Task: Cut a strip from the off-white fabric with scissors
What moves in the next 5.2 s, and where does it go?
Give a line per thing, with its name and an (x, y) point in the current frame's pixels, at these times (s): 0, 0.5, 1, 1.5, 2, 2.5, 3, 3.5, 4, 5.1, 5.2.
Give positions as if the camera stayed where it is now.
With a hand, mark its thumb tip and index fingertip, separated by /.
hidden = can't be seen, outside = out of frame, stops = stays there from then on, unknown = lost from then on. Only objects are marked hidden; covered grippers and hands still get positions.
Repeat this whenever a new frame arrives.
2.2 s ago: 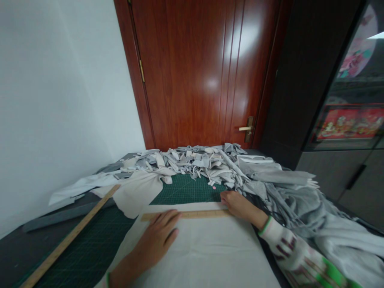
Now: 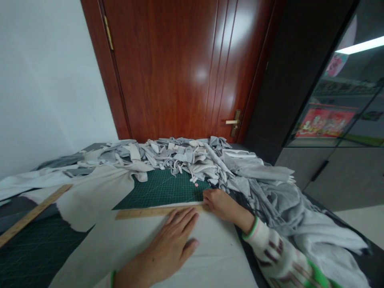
short wooden ruler: (165, 211) (165, 211) (165, 211) (165, 210) (166, 210) (170, 208) (168, 209) (169, 209) (166, 218) (169, 246) (169, 245)
left hand: (196, 243)/(202, 218) (196, 241)/(201, 217) (197, 241)/(202, 216) (196, 240)/(200, 216) (197, 239)/(200, 215) (197, 239)/(200, 215) (197, 239)/(201, 213) (198, 238)/(201, 214) (190, 232)/(199, 213) (202, 268)/(201, 243) (202, 265)/(201, 239)
right hand: (206, 200)/(206, 204) (206, 200)/(206, 204) (207, 200)/(207, 204) (208, 201)/(207, 205) (214, 200)/(211, 203) (224, 197)/(221, 199) (219, 194)/(219, 198) (221, 197)/(219, 200) (233, 182)/(232, 185) (196, 207)/(194, 206) (199, 220)/(195, 220)

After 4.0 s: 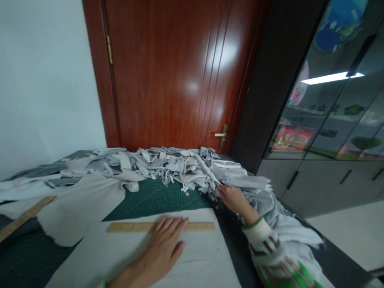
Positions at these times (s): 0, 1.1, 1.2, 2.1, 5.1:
short wooden ruler: (161, 226) (171, 250) (171, 250) (162, 197) (176, 207)
large off-white fabric piece: (153, 258) (153, 258) (153, 258) (153, 258) (97, 279)
left hand: (182, 241)/(191, 221) (193, 274)/(192, 250) (193, 272)/(192, 247) (138, 252)/(144, 222) (125, 151)/(125, 154)
right hand: (221, 191)/(220, 194) (188, 216)/(185, 215) (190, 228)/(187, 229) (196, 196)/(194, 196) unknown

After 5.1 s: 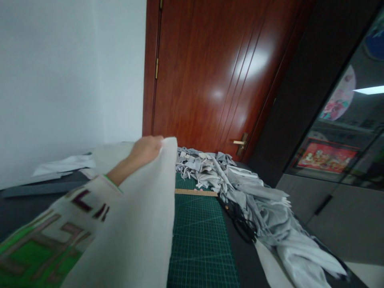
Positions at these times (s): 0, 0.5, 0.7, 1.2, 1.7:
left hand: (162, 143)/(161, 145) (174, 210)/(179, 196) (165, 235)/(172, 214) (168, 257)/(179, 227) (170, 256)/(180, 228)

